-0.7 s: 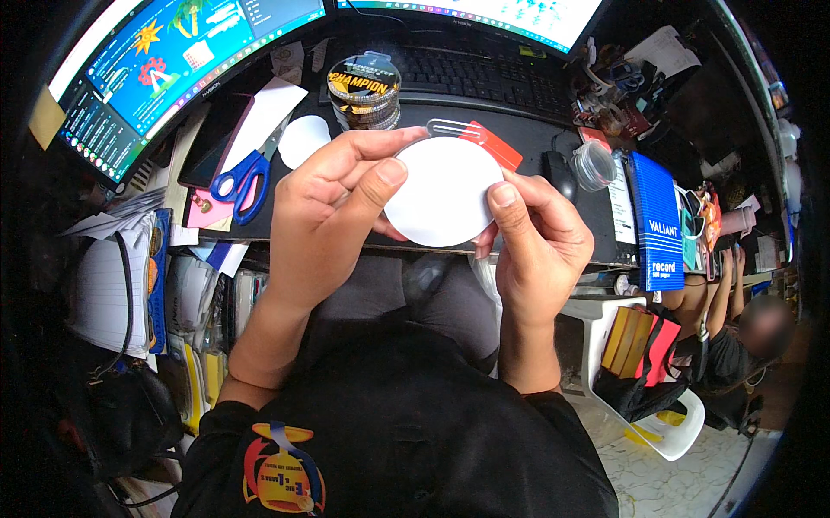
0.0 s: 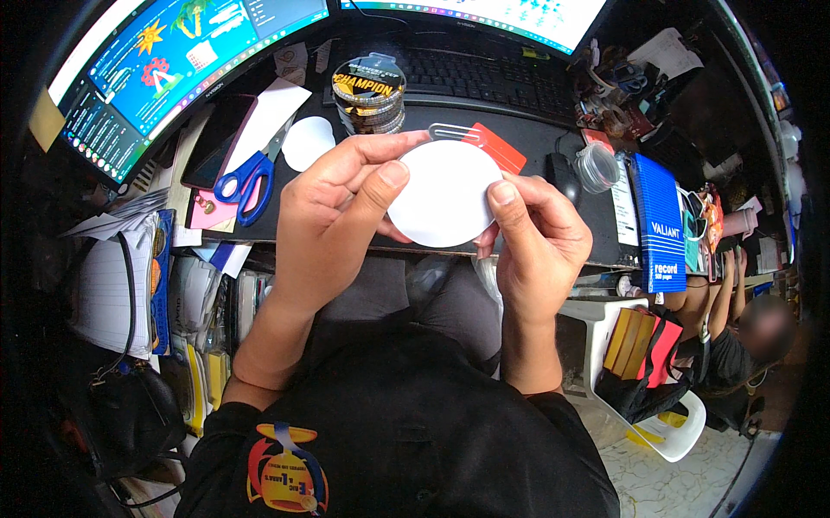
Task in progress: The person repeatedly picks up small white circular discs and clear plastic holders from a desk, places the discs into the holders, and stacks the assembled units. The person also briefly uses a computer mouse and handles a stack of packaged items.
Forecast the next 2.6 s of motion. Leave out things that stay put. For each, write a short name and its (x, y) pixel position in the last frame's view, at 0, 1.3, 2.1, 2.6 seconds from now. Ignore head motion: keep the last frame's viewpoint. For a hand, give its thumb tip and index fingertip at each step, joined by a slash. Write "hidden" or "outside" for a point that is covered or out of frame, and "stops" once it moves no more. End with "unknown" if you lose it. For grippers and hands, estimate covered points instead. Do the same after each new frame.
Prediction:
white disc on clear plastic holder: (445, 193) (439, 194) (497, 218) (498, 213)
red plastic squeegee card: (499, 149) (482, 144) (508, 222) (502, 200)
left hand: (397, 164)/(415, 138) (424, 203)/(405, 170) (505, 206)/(497, 190) (465, 144)/(452, 135)
right hand: (496, 190)/(494, 179) (485, 156)/(507, 125) (531, 238)/(522, 220) (525, 214)/(518, 198)

